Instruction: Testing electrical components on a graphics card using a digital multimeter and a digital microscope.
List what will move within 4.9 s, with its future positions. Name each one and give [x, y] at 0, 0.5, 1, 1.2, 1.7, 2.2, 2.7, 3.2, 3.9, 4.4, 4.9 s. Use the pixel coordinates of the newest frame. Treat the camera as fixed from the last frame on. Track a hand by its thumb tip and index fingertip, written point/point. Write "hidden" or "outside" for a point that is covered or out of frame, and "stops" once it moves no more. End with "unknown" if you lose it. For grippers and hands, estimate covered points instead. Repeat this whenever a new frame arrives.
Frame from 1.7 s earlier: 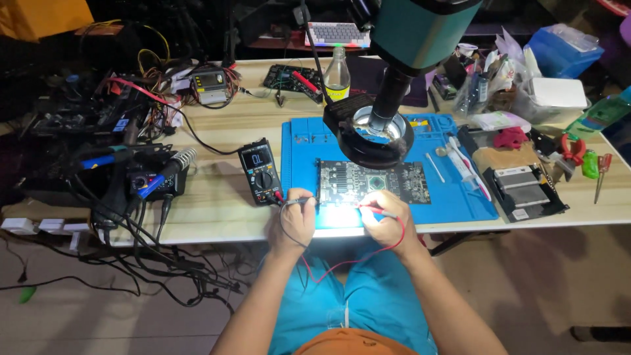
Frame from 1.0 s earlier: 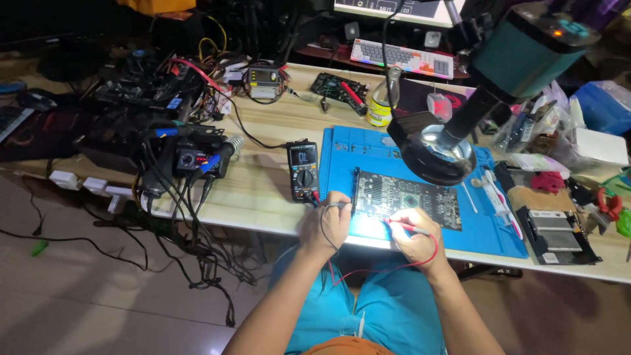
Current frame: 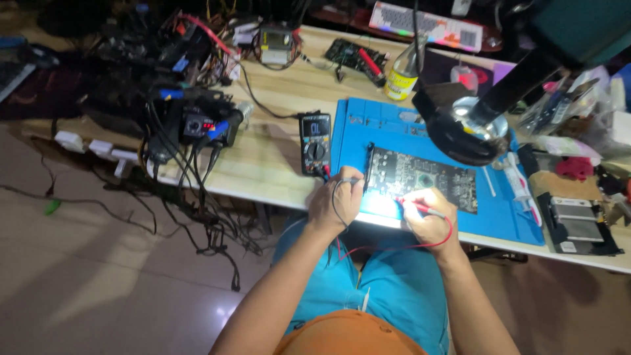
red multimeter probe: [420, 207] [421, 207] [420, 206] [420, 206] [420, 207] [421, 208] [420, 206] [420, 207] [456, 200] [482, 204] [496, 204]
black multimeter probe: [351, 181] [352, 180] [351, 180] [351, 181] [352, 180] [352, 180] [352, 180] [352, 180] [350, 182] [358, 190] [359, 201]
left hand: [361, 183]/[357, 177] [361, 184]/[357, 177] [361, 183]/[358, 177] [362, 184]/[358, 178] [360, 183]/[357, 178] [361, 184]/[357, 178] [361, 183]/[357, 178] [362, 183]/[358, 178] [363, 184]/[358, 178] [371, 186]/[368, 178] [371, 194]/[366, 184]
right hand: [405, 204]/[405, 201] [403, 204]/[404, 201] [403, 205]/[404, 200] [404, 205]/[405, 199] [401, 207]/[402, 202] [401, 206]/[402, 201] [404, 202]/[405, 199] [406, 203]/[406, 200] [444, 191]/[439, 181] [466, 197]/[480, 186] [473, 201]/[485, 189]

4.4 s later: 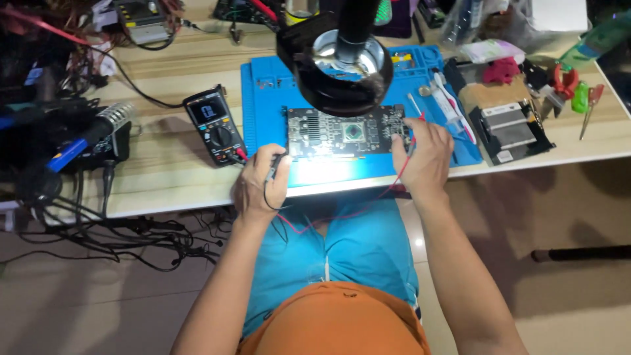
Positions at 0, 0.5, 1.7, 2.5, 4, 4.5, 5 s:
graphics card circuit board: [347, 132] [349, 133] [342, 143] [358, 142] [358, 127] stops
red multimeter probe: [411, 141] [424, 137] [422, 132] [442, 147] [463, 155] [512, 139] [496, 153]
black multimeter probe: [274, 168] [281, 178] [269, 186] [270, 181] [410, 135] [417, 125] [421, 119]
left hand: [287, 160]/[281, 151] [293, 166]/[283, 157] [280, 161]/[273, 166] [285, 163]/[274, 163] [431, 145]/[430, 138] [441, 139]/[435, 130] [443, 133]/[433, 122]
right hand: [394, 138]/[405, 122] [402, 140]/[410, 125] [402, 140]/[406, 126] [420, 148]/[437, 131] [451, 158]/[447, 139] [507, 132]/[487, 124] [477, 142]/[473, 142]

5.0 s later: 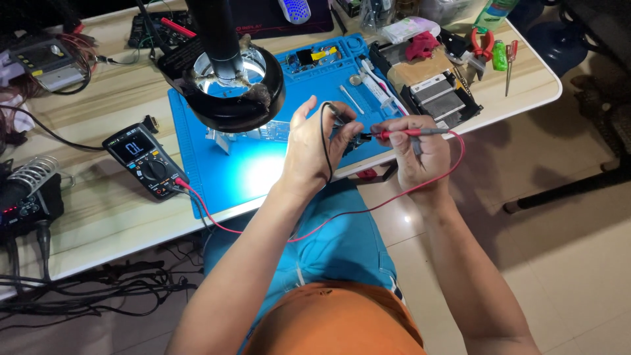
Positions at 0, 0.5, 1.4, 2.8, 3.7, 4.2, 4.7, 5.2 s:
red multimeter probe: [412, 133] [412, 138] [410, 140] [401, 131] [407, 125] [408, 122] [405, 117] [397, 119]
black multimeter probe: [339, 114] [345, 112] [357, 105] [373, 108] [379, 95] [375, 92] [371, 92] [362, 102]
left hand: [362, 123]/[352, 115] [365, 122]/[359, 113] [376, 118]/[368, 115] [366, 120]/[367, 111] [376, 116]/[364, 113] [374, 114]/[368, 110] [375, 115]/[366, 116] [369, 116]/[358, 120]
right hand: [391, 127]/[391, 127] [391, 131]/[390, 131] [394, 136]/[390, 132] [381, 128]/[383, 128] [387, 124]/[388, 126] [386, 122]/[389, 126] [385, 120]/[387, 122] [378, 122]/[384, 119]

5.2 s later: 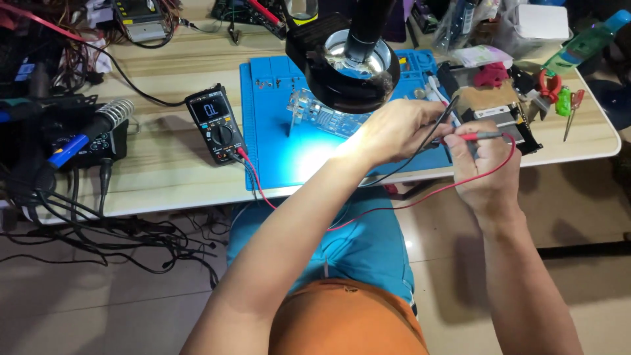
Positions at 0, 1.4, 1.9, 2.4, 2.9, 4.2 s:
red multimeter probe: [473, 136] [495, 146] [485, 141] [484, 140] stops
left hand: [452, 127]/[436, 129] [453, 122]/[444, 112] [457, 125]/[440, 118] [456, 133]/[449, 113] [454, 130]/[436, 125] [453, 130]/[436, 124]
right hand: [454, 135]/[459, 134] [473, 138]/[468, 139] [467, 135]/[463, 138] [461, 138]/[464, 135] stops

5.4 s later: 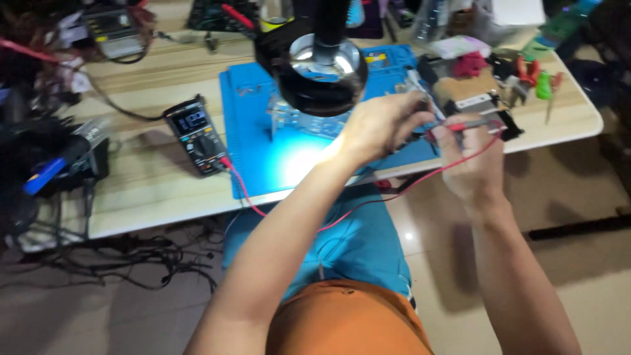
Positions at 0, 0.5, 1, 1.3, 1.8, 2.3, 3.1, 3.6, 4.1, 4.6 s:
red multimeter probe: [460, 126] [469, 131] [461, 127] [458, 124] [461, 122] [461, 120] [459, 123] [458, 113] [456, 121] [457, 120]
black multimeter probe: [431, 105] [426, 98] [430, 102] [430, 99] [433, 99] [431, 96] [435, 94] [437, 85] stops
left hand: [433, 118]/[424, 108] [433, 114]/[419, 112] [436, 115]/[421, 117] [436, 114]/[422, 118] [436, 118]/[416, 120] [435, 117]/[412, 119] [435, 113]/[427, 109] [434, 106]/[431, 104] stops

